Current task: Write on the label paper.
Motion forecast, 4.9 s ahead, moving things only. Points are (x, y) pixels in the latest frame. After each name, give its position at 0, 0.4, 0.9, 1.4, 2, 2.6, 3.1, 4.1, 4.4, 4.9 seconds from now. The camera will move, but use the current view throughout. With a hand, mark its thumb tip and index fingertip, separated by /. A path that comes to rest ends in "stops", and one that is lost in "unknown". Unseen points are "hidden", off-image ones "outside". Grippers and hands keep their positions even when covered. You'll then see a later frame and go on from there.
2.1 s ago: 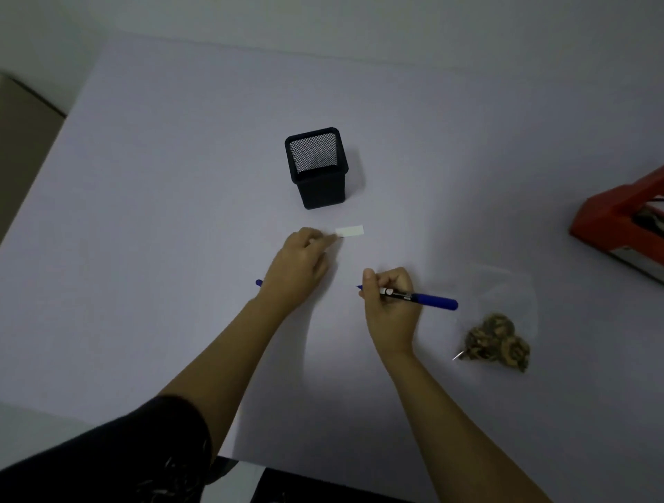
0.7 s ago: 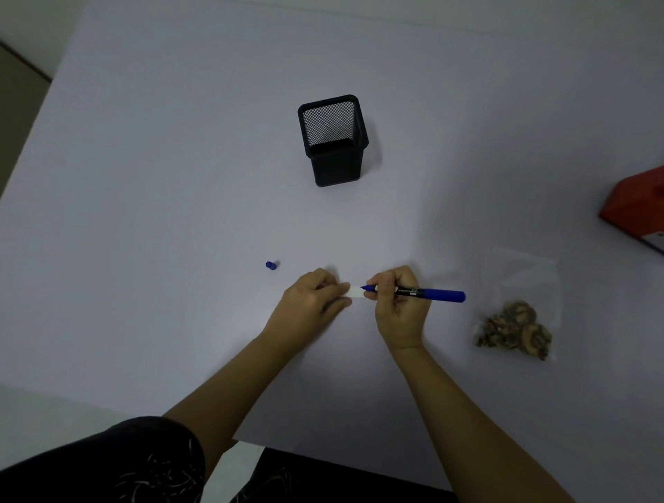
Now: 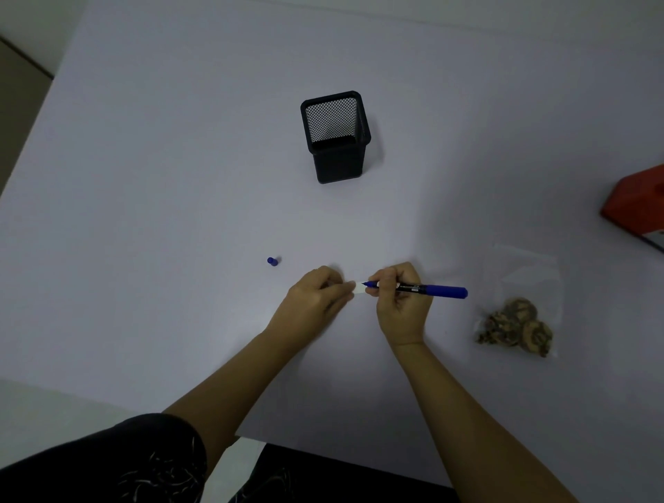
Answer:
blue marker pen: (416, 288) (411, 292) (411, 292) (402, 291) (396, 293) (393, 293) stops
right hand: (383, 265)/(378, 276) (380, 266)/(373, 279) (377, 265)/(373, 281) (370, 269)/(368, 283) (367, 272)/(367, 289) stops

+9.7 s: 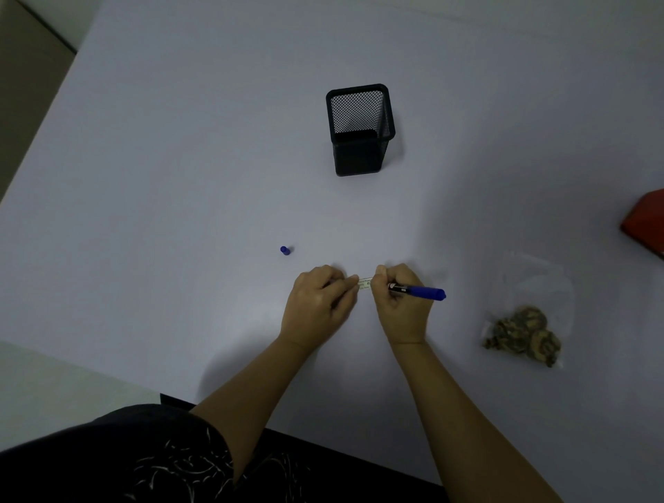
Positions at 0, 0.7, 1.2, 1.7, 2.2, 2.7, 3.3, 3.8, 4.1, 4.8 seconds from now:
blue marker pen: (408, 289) (405, 291) (409, 287) (456, 277) (503, 276) (494, 245) (465, 238) (453, 224) (449, 146) (359, 117)
small blue pen cap: (285, 250) (285, 250) (285, 250) (285, 250) (318, 245) (368, 237) (384, 231) (383, 217) (373, 156) hidden
left hand: (354, 282)/(350, 279) (355, 284)/(352, 279) (355, 283)/(352, 278) (355, 283)/(355, 275) (305, 254)/(304, 231) (353, 236)/(360, 227) (365, 222)/(376, 220) (367, 193)/(377, 207) (351, 137)/(364, 143) (327, 129)/(335, 122)
right hand: (380, 268)/(384, 289) (379, 270)/(383, 291) (384, 266)/(387, 286) (422, 251)/(419, 265) (488, 247)/(463, 262) (474, 219)/(466, 234) (446, 221)/(440, 227) (436, 208)/(434, 206) (510, 119)/(510, 119) (359, 102)/(366, 85)

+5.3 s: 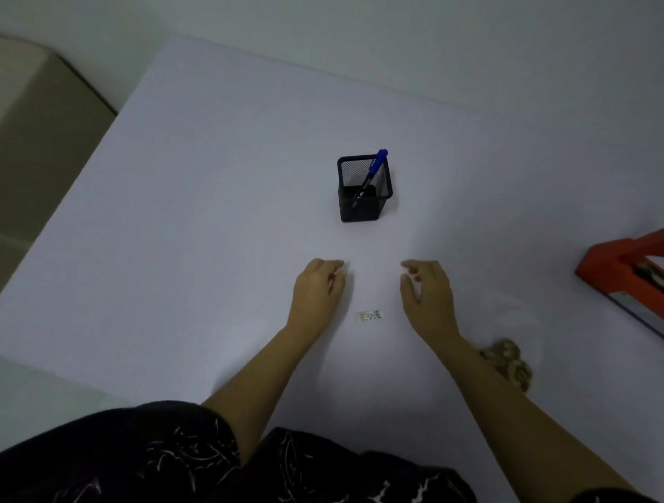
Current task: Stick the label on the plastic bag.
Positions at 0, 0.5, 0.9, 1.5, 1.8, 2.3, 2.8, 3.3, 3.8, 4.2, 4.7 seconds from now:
white sticker label: (368, 315) (370, 315) (372, 321) (430, 284) (453, 286) (453, 292) (449, 298) (439, 307) (358, 266) (324, 275) (379, 282)
white label backing strip: hidden hidden hidden hidden hidden hidden hidden hidden (406, 259) (361, 264) (358, 264)
left hand: (341, 271)/(340, 261) (358, 325)/(354, 313) (361, 319)/(361, 319) (399, 279)/(403, 259) (420, 280)/(426, 265) (422, 278)/(423, 266) (416, 274)/(419, 267) (424, 287)/(413, 276) (342, 251)/(351, 259) (298, 274)/(308, 281) (359, 280)/(368, 286)
right hand: (406, 275)/(405, 263) (379, 319)/(381, 304) (381, 318)/(381, 313) (434, 278)/(436, 272) (455, 278)/(457, 272) (462, 286)/(470, 281) (471, 284)/(464, 283) (434, 291)/(432, 286) (425, 267)/(423, 265) (376, 266)/(376, 264) (417, 269)/(415, 274)

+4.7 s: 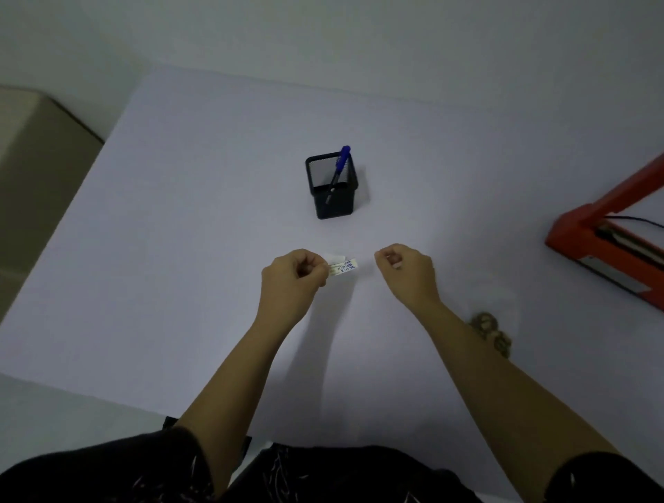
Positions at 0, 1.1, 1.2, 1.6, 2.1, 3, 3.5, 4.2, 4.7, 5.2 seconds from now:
white sticker label: (343, 267) (463, 297) (463, 297) (461, 297) (463, 298) (462, 294) (461, 293) (460, 291) (461, 293) (468, 108)
left hand: (326, 267)/(335, 271) (469, 285)/(466, 288) (469, 285)/(466, 288) (468, 285)/(464, 288) (469, 285)/(460, 279) (461, 285)/(464, 276) (442, 318)/(459, 288) (451, 324)/(471, 288) (443, 314)/(461, 282) (448, 300)/(459, 267)
right hand: (386, 254)/(386, 260) (498, 294)/(498, 294) (497, 294)/(496, 294) (495, 293)/(493, 293) (501, 293)/(502, 290) (506, 302)/(498, 291) (503, 312)/(493, 293) (502, 315)/(495, 292) (502, 318)/(494, 288) (501, 307)/(506, 274)

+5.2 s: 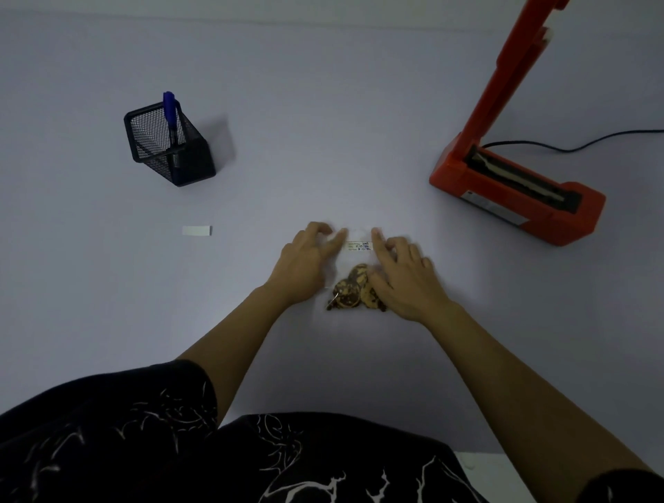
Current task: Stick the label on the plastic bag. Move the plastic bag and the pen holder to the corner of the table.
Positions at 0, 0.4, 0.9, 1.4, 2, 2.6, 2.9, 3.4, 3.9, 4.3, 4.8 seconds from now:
white label backing strip: (196, 230) (196, 230) (196, 230) (196, 230) (196, 230) (196, 230) hidden hidden hidden hidden (203, 216)
clear plastic bag of dried slices: (357, 273) (359, 269) (331, 139) (332, 67) (334, 63) (339, 66) stops
black mesh pen holder: (170, 144) (170, 144) (170, 144) (170, 144) (170, 144) (177, 123) (241, 34) outside (269, 8) stops
left hand: (325, 260)/(336, 223) (340, 276)/(325, 268) (306, 136)/(282, 123) (309, 59)/(290, 52) (306, 60)/(286, 49) (210, 128)/(159, 81) (263, 41)/outside (296, 11)/outside (268, 73)/(242, 46) (216, 230)/(203, 224) (201, 231)/(203, 235)
right hand: (370, 262)/(381, 225) (369, 292)/(402, 264) (333, 159)/(370, 126) (331, 77)/(364, 57) (336, 76)/(368, 64) (294, 140)/(314, 118) (295, 140)/(316, 117) (295, 141)/(315, 114) stops

